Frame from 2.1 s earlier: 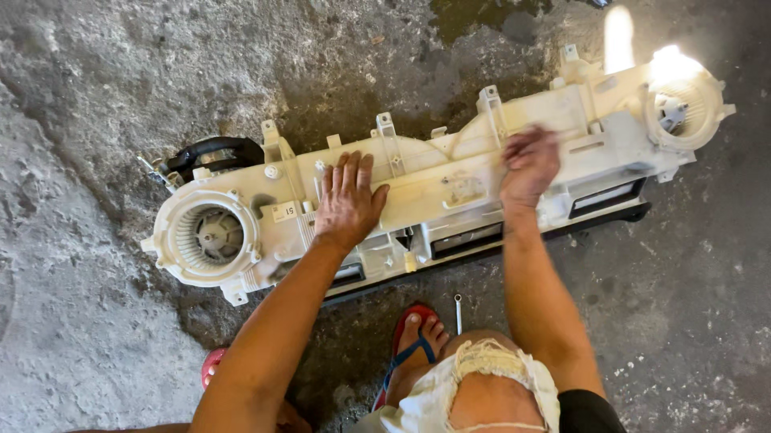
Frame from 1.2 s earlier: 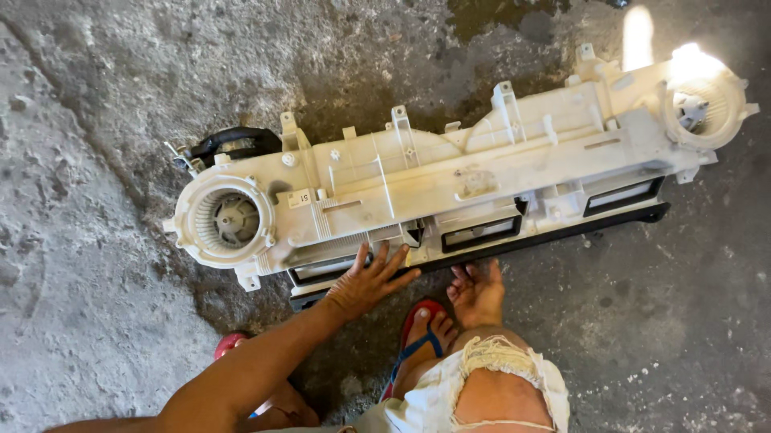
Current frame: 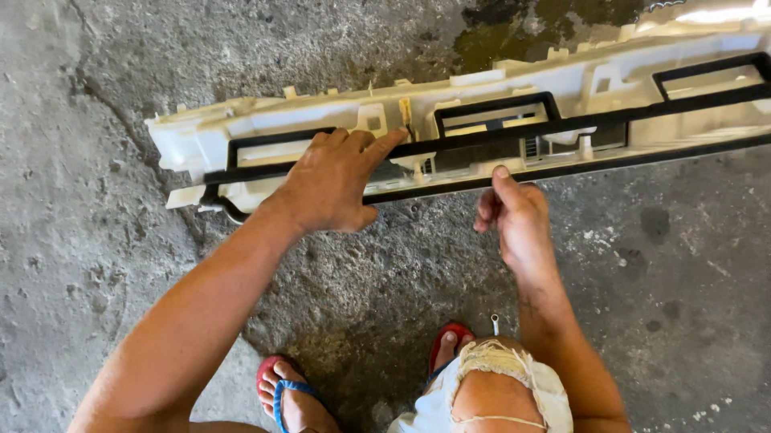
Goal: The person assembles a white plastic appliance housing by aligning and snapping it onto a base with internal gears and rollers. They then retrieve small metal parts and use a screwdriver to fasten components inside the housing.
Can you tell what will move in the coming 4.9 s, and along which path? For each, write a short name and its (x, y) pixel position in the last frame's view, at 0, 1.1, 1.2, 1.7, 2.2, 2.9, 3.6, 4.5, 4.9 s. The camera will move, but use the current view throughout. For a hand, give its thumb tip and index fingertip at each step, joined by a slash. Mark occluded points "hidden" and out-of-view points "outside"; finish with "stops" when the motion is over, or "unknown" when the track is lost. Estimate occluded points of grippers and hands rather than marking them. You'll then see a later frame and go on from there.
white plastic blower housing: (482, 126) (474, 135) (474, 139) (468, 145) (461, 145) (463, 147) (472, 153) (471, 200) (476, 190)
left hand: (368, 215)/(398, 128) (376, 235)/(388, 150) (376, 245)/(388, 164) (381, 256)/(391, 174) (382, 252)/(391, 173) (383, 248)/(390, 164) (385, 265)/(389, 180) (411, 331)/(396, 290) (377, 268)/(389, 244)
right hand: (503, 176)/(493, 209) (445, 177)/(421, 118) (449, 184)/(422, 114) (429, 159)/(427, 141) (416, 153)/(416, 140) (434, 149)/(423, 136) (458, 243)/(443, 213) (454, 309)/(446, 274) (454, 300)/(442, 267)

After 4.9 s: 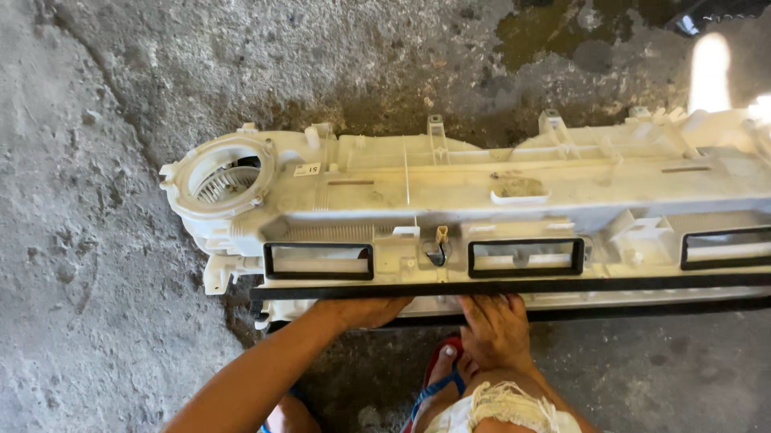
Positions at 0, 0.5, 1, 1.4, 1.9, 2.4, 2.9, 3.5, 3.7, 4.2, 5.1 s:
white plastic blower housing: (506, 204) (503, 212) (504, 209) (506, 215) (504, 218) (504, 216) (502, 212) (501, 220) (504, 224) (501, 224) (491, 242)
left hand: (384, 274)/(401, 251) (385, 282)/(401, 259) (413, 295)/(418, 260) (409, 295)/(417, 264) (425, 288)/(425, 273) (420, 290)/(418, 274) (413, 283)/(414, 267) (419, 291)/(422, 275) (428, 294)/(429, 280) (427, 293)/(422, 265) (197, 218)/(167, 184)
right hand: (466, 321)/(459, 287) (466, 312)/(456, 287) (463, 320)/(453, 292) (461, 322)/(451, 293) (459, 325)/(451, 295) (462, 322)/(451, 292) (462, 322)/(452, 293) (456, 328)/(449, 298) (456, 335)/(448, 300) (456, 333)/(447, 306) (602, 318)/(621, 311)

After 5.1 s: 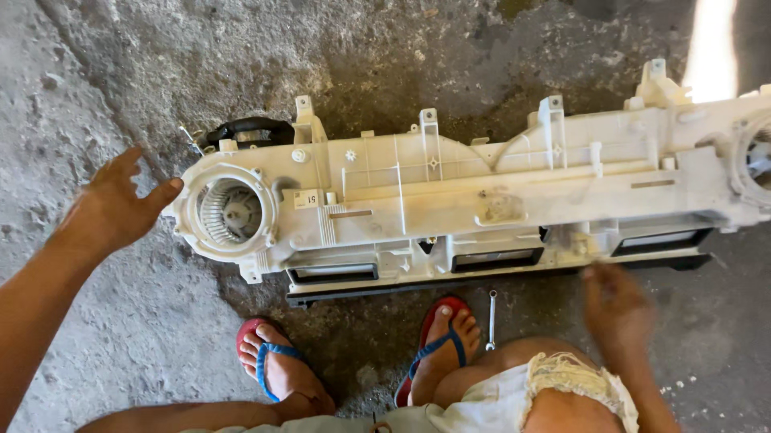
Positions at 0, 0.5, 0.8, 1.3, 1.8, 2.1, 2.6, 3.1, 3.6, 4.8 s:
white plastic blower housing: (484, 202) (478, 197) (475, 199) (484, 208) (478, 213) (473, 213) (470, 199) (474, 193) (476, 188) (487, 193)
left hand: (179, 184)/(143, 148) (214, 189)/(191, 189) (221, 200)/(206, 206) (224, 197)/(204, 207) (220, 195)/(197, 197) (211, 180)/(194, 182) (217, 149)/(192, 151) (218, 148)/(200, 143) (180, 128)/(194, 137) (194, 140)/(214, 146)
right hand: (593, 273)/(611, 266) outside (768, 176)/(754, 194) (738, 190)/(738, 203) (770, 200)/(759, 217) outside/(767, 204) outside/(770, 200) (767, 196)/(765, 213) (656, 138)/(624, 159) (274, 191)/(292, 206)

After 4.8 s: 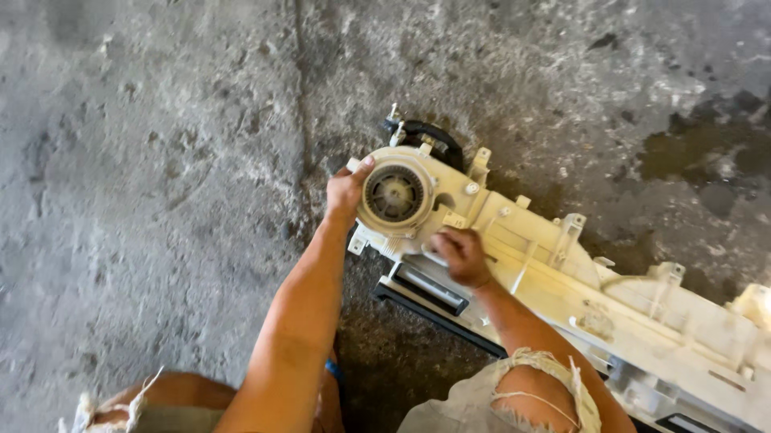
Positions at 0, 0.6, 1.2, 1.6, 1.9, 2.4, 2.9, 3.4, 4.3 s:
left hand: (372, 155)/(374, 164) (535, 240)/(541, 200) (588, 308)/(592, 273) (588, 309)/(589, 275) (591, 307)/(595, 276) (591, 308)/(594, 278) (585, 305)/(598, 275) (612, 310)/(623, 264) outside
right hand: (431, 231)/(433, 248) (735, 293)/(693, 291) outside/(735, 384) outside outside outside (668, 339)/(639, 332) (613, 313)/(639, 297) unknown

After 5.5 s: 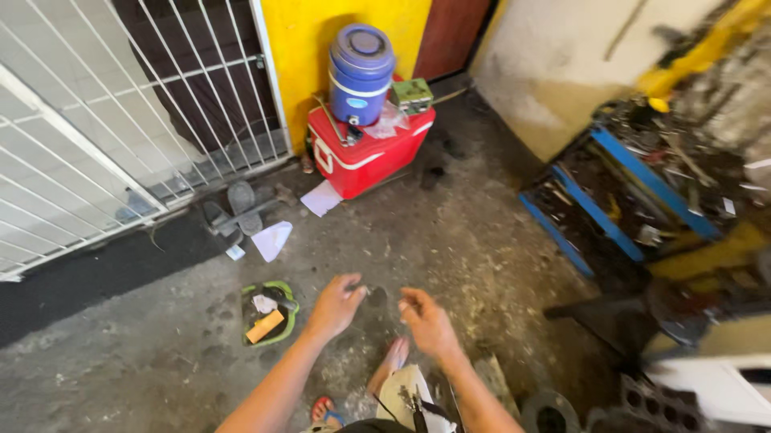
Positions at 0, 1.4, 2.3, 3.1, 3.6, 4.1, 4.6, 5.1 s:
small black electrical connector block: (353, 132) (344, 111) (340, 126) (341, 127) (333, 128) (335, 136) (334, 137) (341, 122)
small metal screws: hidden hidden (350, 142) (349, 143) (348, 144) (352, 151) (351, 148) (359, 156)
left hand: (362, 289)/(356, 275) (351, 147)/(348, 152) (338, 153)/(340, 155) (338, 162)/(346, 158) (331, 163)/(338, 157) (329, 167)/(337, 165) (324, 169)/(332, 166) (339, 155)/(343, 149)
right hand: (402, 305)/(404, 291) (344, 138)/(353, 131) (347, 143)/(356, 148) (348, 149)/(341, 139) (350, 150)/(340, 145) (350, 154)/(345, 151) (348, 149)/(344, 147) (358, 154)/(355, 152)

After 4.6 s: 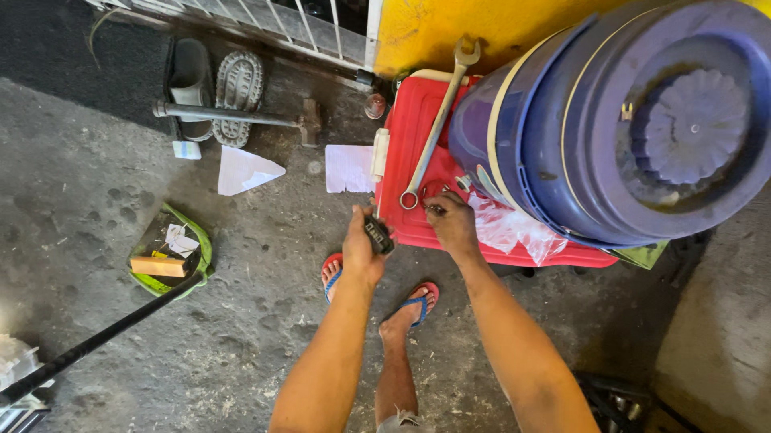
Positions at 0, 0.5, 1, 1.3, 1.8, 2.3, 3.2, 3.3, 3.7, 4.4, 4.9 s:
small black electrical connector block: (378, 235) (423, 219) (420, 222) (384, 228) (382, 227) (388, 223) (399, 217) (404, 216) (399, 221) (391, 228) (394, 229)
small metal screws: (431, 207) (421, 248) (408, 238) (374, 244) (372, 243) (378, 239) (387, 230) (393, 229) (389, 234) (383, 242) (385, 242)
left hand: (352, 205)/(375, 202) (398, 205)/(417, 198) (395, 207)/(415, 199) (360, 215)/(380, 204) (360, 212)/(378, 203) (367, 207)/(386, 200) (370, 198)/(393, 189) (379, 197)/(402, 188) (377, 201)/(400, 193) (370, 211)/(392, 201) (375, 208)/(397, 199)
right hand: (424, 205)/(422, 194) (419, 253)/(420, 241) (468, 257)/(466, 244) (433, 209)/(441, 179) (421, 207)/(424, 180) (424, 216)/(422, 202) (432, 216)/(435, 209) (422, 235)/(424, 228) (455, 226)/(455, 214) (440, 222)/(430, 211) (435, 207)/(428, 202)

